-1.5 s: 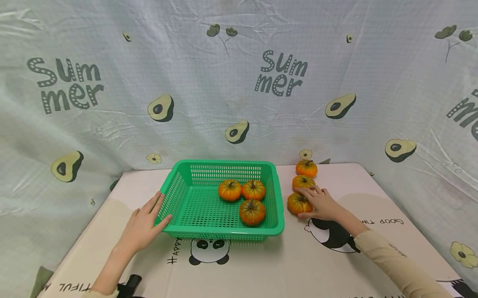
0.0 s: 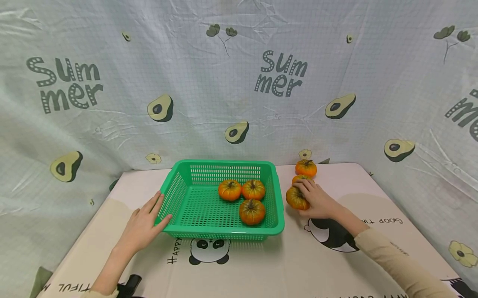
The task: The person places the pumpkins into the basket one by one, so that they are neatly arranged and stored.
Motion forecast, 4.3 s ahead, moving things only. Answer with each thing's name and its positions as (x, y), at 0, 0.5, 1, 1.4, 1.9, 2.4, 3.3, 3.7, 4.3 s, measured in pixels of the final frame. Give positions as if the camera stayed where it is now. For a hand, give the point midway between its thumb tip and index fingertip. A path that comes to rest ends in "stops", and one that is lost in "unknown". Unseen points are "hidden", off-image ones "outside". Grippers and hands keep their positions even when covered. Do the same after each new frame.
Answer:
orange pumpkin: (298, 198) (294, 188) (284, 183) (269, 180) (242, 174) (217, 175) (218, 199) (222, 207) (226, 211)
right hand: (291, 197) (286, 187) (275, 183) (260, 179) (231, 173) (208, 174) (209, 200) (213, 206) (218, 212)

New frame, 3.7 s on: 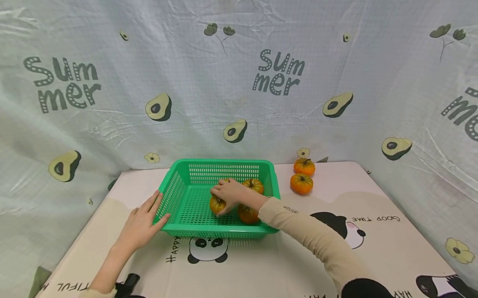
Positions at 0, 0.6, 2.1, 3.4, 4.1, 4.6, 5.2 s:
right hand: (211, 205) (216, 211) (246, 185) (293, 177) (297, 175) (294, 177) (294, 178)

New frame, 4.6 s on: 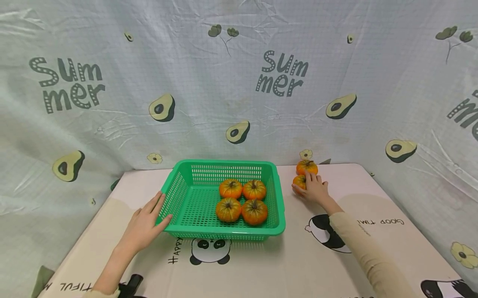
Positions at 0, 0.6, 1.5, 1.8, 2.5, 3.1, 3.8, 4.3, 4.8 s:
orange pumpkin: (303, 185) (303, 184) (303, 184) (302, 183) (294, 179) (275, 175) (240, 168) (215, 167) (206, 171)
right hand: (296, 179) (297, 180) (297, 179) (294, 179) (286, 175) (267, 172) (229, 166) (207, 166) (198, 167)

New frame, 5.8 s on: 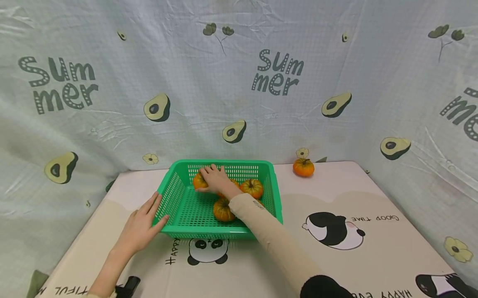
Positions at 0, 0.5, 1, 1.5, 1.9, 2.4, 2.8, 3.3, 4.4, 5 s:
right hand: (194, 180) (193, 185) (194, 188) (193, 184) (195, 181) (206, 172) (228, 167) (256, 171) (301, 161) (300, 158)

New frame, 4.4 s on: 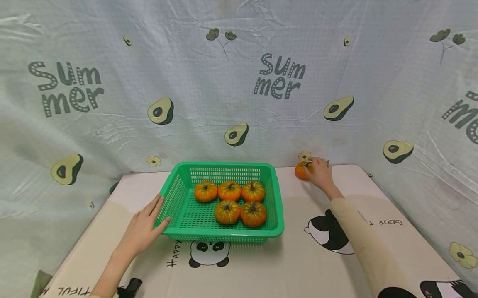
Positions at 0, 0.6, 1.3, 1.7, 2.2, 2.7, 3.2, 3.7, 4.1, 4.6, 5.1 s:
orange pumpkin: (305, 171) (304, 171) (304, 170) (305, 171) (304, 172) (303, 172) (302, 171) (298, 169) (290, 171) (276, 172) (257, 172)
right hand: (303, 164) (302, 161) (300, 166) (299, 168) (298, 169) (297, 170) (297, 170) (291, 168) (283, 169) (267, 170) (250, 170)

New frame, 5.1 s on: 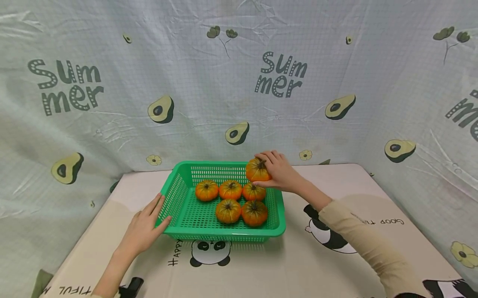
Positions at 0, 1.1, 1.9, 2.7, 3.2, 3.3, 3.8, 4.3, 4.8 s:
orange pumpkin: (258, 171) (215, 184) (202, 198) (202, 207) (202, 210) stops
right hand: (251, 170) (205, 183) (192, 196) (192, 208) (192, 211) (193, 211) (193, 211) (195, 210) (197, 207)

